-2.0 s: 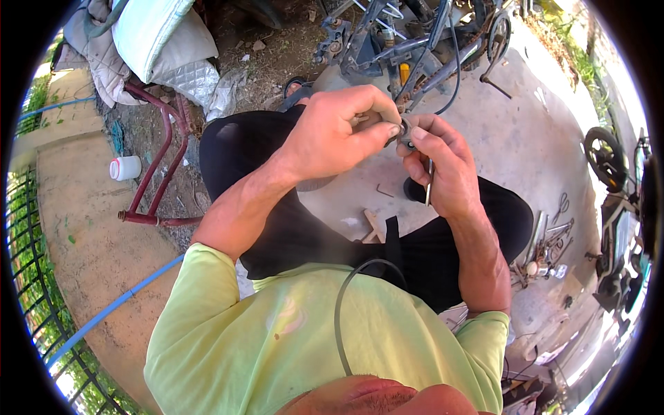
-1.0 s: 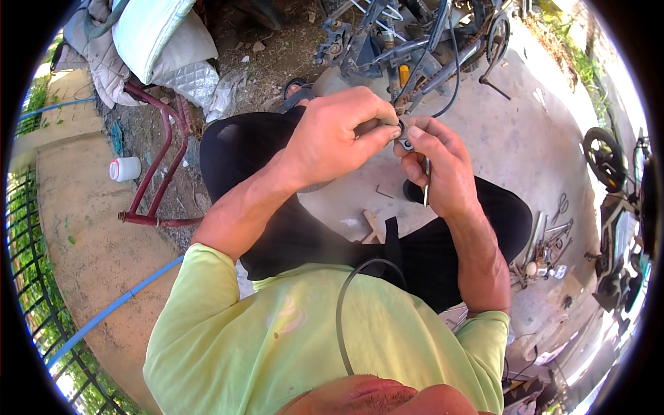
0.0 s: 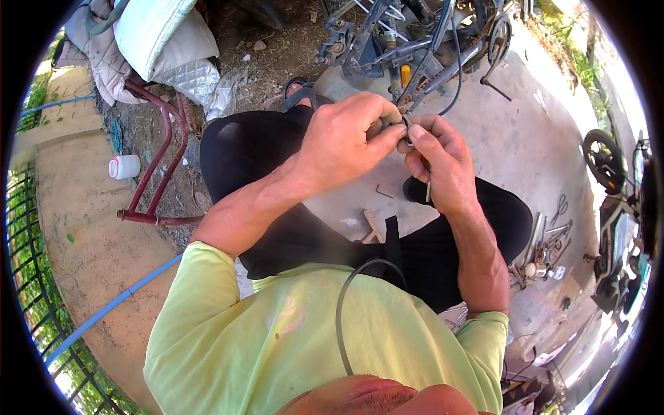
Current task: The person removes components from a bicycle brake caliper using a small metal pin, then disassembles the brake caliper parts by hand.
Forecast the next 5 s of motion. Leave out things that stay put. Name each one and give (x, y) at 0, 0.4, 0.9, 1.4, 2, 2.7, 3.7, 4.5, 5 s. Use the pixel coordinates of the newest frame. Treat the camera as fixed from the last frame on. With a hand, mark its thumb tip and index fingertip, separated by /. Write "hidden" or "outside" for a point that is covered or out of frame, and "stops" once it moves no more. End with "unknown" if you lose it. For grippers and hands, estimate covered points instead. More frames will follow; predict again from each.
black brake caliper part: (407, 132) (408, 125) (407, 130) (405, 131) (405, 131) (403, 132) (421, 112) (439, 105) (472, 100)
L-shaped metal hex key: (428, 184) (431, 180) (428, 178) (428, 179) (428, 178) (429, 178) (433, 169) (417, 150) (432, 145)
left hand: (396, 130)/(393, 119) (390, 122)/(391, 108) (389, 126)/(397, 114) (388, 130)/(392, 116) (386, 129)/(394, 120) (381, 130)/(390, 121) (386, 96)/(403, 123) (410, 112)/(424, 136) (426, 109)/(438, 139)
right hand: (414, 127)/(403, 127) (428, 122)/(407, 125) (422, 125)/(404, 126) (417, 125)/(399, 122) (417, 126)/(398, 125) (415, 125)/(395, 124) (439, 114)/(415, 106) (458, 117)/(443, 94) (494, 117)/(470, 90)

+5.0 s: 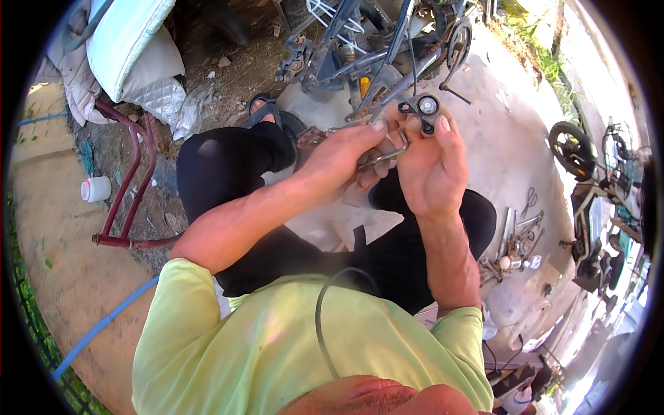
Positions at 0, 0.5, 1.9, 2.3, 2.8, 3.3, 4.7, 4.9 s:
black brake caliper part: (424, 109) (425, 105) (392, 114) (391, 119) (388, 120) (388, 118) (382, 135) (387, 132)
L-shaped metal hex key: (388, 156) (384, 128) (364, 99) (364, 98) (368, 100) (355, 99) hidden hidden
left hand: (380, 121)/(393, 149) (395, 144)/(384, 147) (377, 114)/(381, 110) (371, 113)/(372, 111) (373, 110)/(376, 111) (373, 116)/(372, 107) (373, 110)/(370, 124) (373, 110)/(380, 126)
right hand: (446, 124)/(422, 100) (447, 118)/(426, 100) (386, 136)/(405, 101) (385, 140)/(407, 105) (383, 143)/(401, 107) (395, 133)/(383, 108) (394, 134)/(378, 127) (396, 131)/(384, 119)

